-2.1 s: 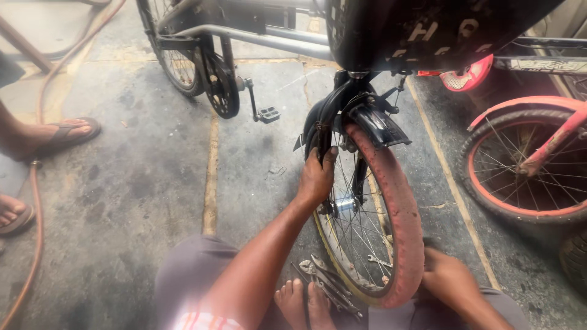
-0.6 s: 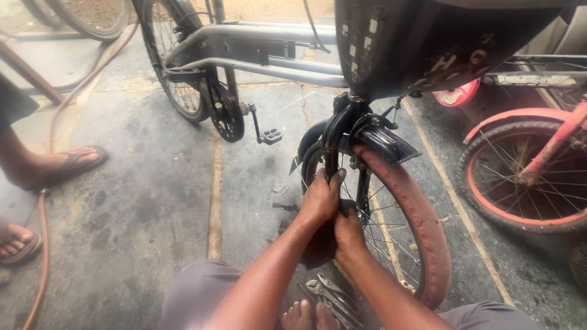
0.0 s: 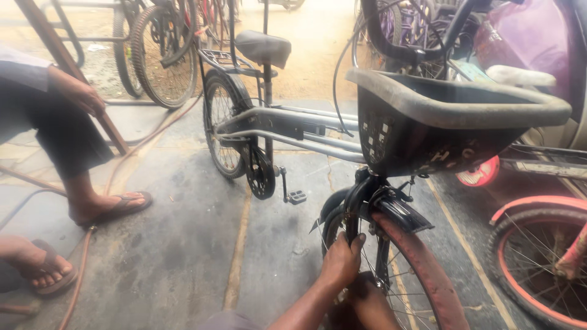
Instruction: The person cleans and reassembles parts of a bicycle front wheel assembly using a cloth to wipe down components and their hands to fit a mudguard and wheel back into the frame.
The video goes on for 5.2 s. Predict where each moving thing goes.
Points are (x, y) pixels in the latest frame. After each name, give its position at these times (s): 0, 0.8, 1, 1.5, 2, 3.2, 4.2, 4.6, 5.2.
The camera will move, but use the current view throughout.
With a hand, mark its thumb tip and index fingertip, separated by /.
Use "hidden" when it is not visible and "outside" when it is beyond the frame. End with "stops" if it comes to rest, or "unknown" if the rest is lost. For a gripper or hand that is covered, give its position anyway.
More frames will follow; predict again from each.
dark cleaning cloth: (353, 303) (386, 287) (379, 282) (369, 281) (363, 287) outside (344, 289) (346, 293) (334, 244)
black and silver bicycle with basket: (360, 179) (370, 178) (372, 181) (369, 180) (371, 171) (367, 175) (375, 186) (375, 181) (378, 178)
left hand: (361, 235)/(348, 240) (371, 235)/(356, 243) (372, 238)/(360, 243) (371, 237)/(359, 240) (370, 233)/(360, 237) (365, 232)/(356, 234) (338, 221)/(361, 234) (335, 221)/(357, 232) (340, 244)/(347, 234)
right hand: (352, 287)/(357, 282) (366, 276)/(366, 268) (363, 273)/(363, 265) (361, 279)/(363, 269) (359, 288)/(364, 276) outside (349, 259)/(355, 249) (345, 264)/(358, 254) (335, 239)/(346, 230)

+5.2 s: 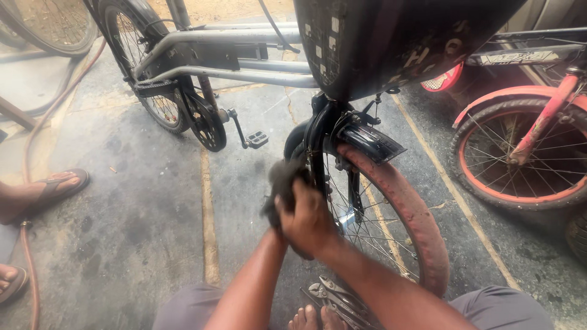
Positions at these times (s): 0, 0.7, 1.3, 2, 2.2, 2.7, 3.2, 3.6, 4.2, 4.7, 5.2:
dark cleaning cloth: (286, 194) (331, 181) (323, 218) (304, 178) (303, 175) (298, 166) (297, 186) (429, 250) (387, 211) (377, 188) (377, 188)
black and silver bicycle with basket: (326, 108) (324, 103) (326, 102) (330, 108) (330, 97) (331, 85) (327, 84) (328, 93) (307, 126) (311, 128) (312, 127)
left hand: (298, 188)/(304, 176) (302, 171)/(321, 176) (304, 167)/(319, 175) (310, 174)/(331, 174) (305, 168)/(324, 166) (324, 178)/(343, 177) (322, 165)/(334, 172) (325, 167)/(331, 181) (285, 167)/(309, 177) (287, 163)/(312, 164) (288, 162)/(316, 168)
right hand: (285, 190)/(296, 176) (322, 175)/(333, 171) (321, 224)/(331, 213) (298, 144)/(320, 137) (297, 139)/(321, 135) (298, 128)/(316, 124) (306, 142)/(305, 147) (439, 245)/(441, 225) (398, 168)/(390, 155) (366, 135)/(345, 145) (359, 146)/(344, 153)

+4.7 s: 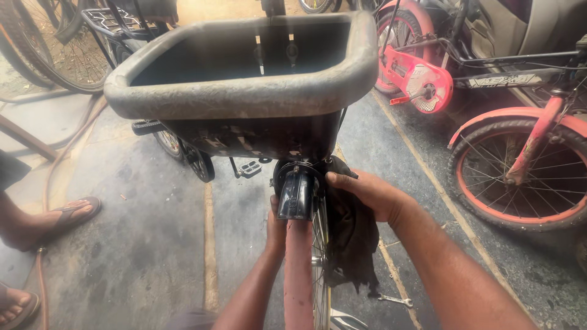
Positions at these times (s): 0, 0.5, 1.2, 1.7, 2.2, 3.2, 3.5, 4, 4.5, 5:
dark cleaning cloth: (350, 229) (350, 229) (344, 225) (331, 233) (345, 243) (488, 289) (488, 302) (390, 294) (374, 283) (423, 310)
left hand: (271, 198)/(299, 198) (272, 199)/(303, 202) (273, 202)/(304, 204) (274, 201)/(303, 214) (275, 201)/(301, 215) (392, 315)/(392, 314) (385, 296)/(383, 291) (355, 253)/(370, 244) (384, 272)/(396, 277) (368, 306)/(376, 287)
right hand: (336, 178)/(321, 184) (327, 190)/(322, 191) (330, 170)/(328, 183) (333, 169)/(323, 177) (336, 180)/(336, 198) (577, 268)/(520, 236) (575, 307)/(513, 307) outside/(431, 308) (435, 292)/(429, 268) (490, 230)/(490, 220)

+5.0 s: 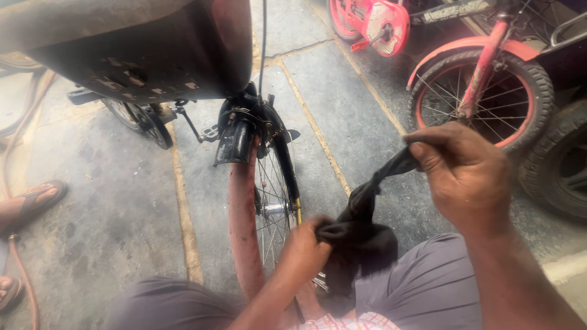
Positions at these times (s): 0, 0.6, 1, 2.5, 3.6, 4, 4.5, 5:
dark cleaning cloth: (365, 229) (373, 221) (347, 228) (354, 252) (164, 182) (224, 143) (256, 125) (260, 124)
black and silver bicycle with basket: (238, 101) (238, 101) (238, 101) (238, 101) (238, 101) (238, 101) (248, 104) (252, 107)
left hand: (323, 236)/(331, 220) (310, 214)/(309, 208) (342, 199)/(331, 189) (336, 233)/(331, 238) (98, 180)/(113, 149) (193, 152)/(214, 135) (261, 145)/(261, 124) (255, 156)/(262, 139)
right hand: (414, 144)/(414, 136) (480, 179)/(497, 160) (367, 217)/(370, 205) (367, 242)/(361, 235) (281, 139)/(267, 131) (282, 161)/(278, 141) (283, 155)/(277, 139) (273, 127)/(275, 127)

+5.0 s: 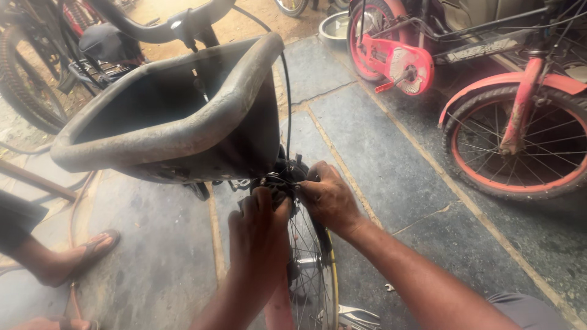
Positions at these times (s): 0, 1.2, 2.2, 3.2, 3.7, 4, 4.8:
dark cleaning cloth: (280, 190) (268, 200) (261, 214) (322, 282) (467, 288) (407, 277) (377, 209)
black and silver bicycle with basket: (271, 176) (268, 183) (269, 171) (267, 167) (267, 167) (252, 170) (264, 157)
left hand: (275, 224)/(282, 206) (251, 225)/(257, 218) (239, 235)/(247, 223) (276, 298)/(293, 285) (235, 268)/(220, 255) (278, 263)/(275, 249) (264, 212)/(272, 209)
right hand: (292, 190)/(295, 189) (328, 184)/(325, 184) (341, 175)/(341, 180) (347, 289)/(314, 267) (463, 272)/(468, 235) (425, 276)/(413, 250) (394, 193)/(386, 169)

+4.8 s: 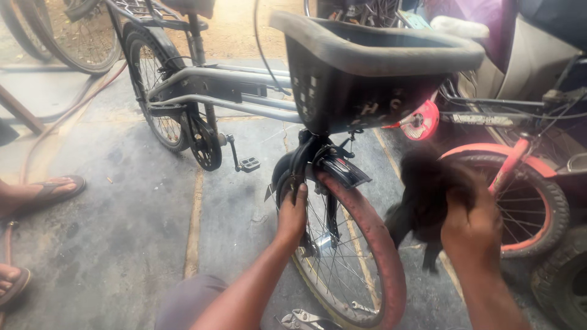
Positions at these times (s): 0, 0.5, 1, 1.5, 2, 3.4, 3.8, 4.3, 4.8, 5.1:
dark cleaning cloth: (424, 204) (329, 160) (320, 154) (300, 226) (333, 239) (317, 143) (316, 141) (318, 154) (305, 164) (346, 175)
black and silver bicycle with basket: (312, 139) (328, 134) (327, 126) (324, 127) (321, 140) (322, 128) (329, 126) stops
left hand: (303, 184)/(302, 187) (312, 181)/(317, 193) (309, 184)/(320, 196) (302, 193)/(308, 193) (310, 221)/(329, 226) (315, 159)/(301, 137) (313, 151)/(298, 132) (327, 159)/(319, 145) (326, 165)/(313, 156) (363, 193)/(362, 173)
right hand: (445, 193)/(442, 173) (340, 188)/(337, 168) (340, 177)/(329, 151) (321, 231)/(314, 214) (320, 281)/(317, 244) (389, 225)/(402, 206) (389, 226)/(401, 208) (387, 230)/(401, 208) (387, 223)/(398, 204) (384, 221)/(399, 200)

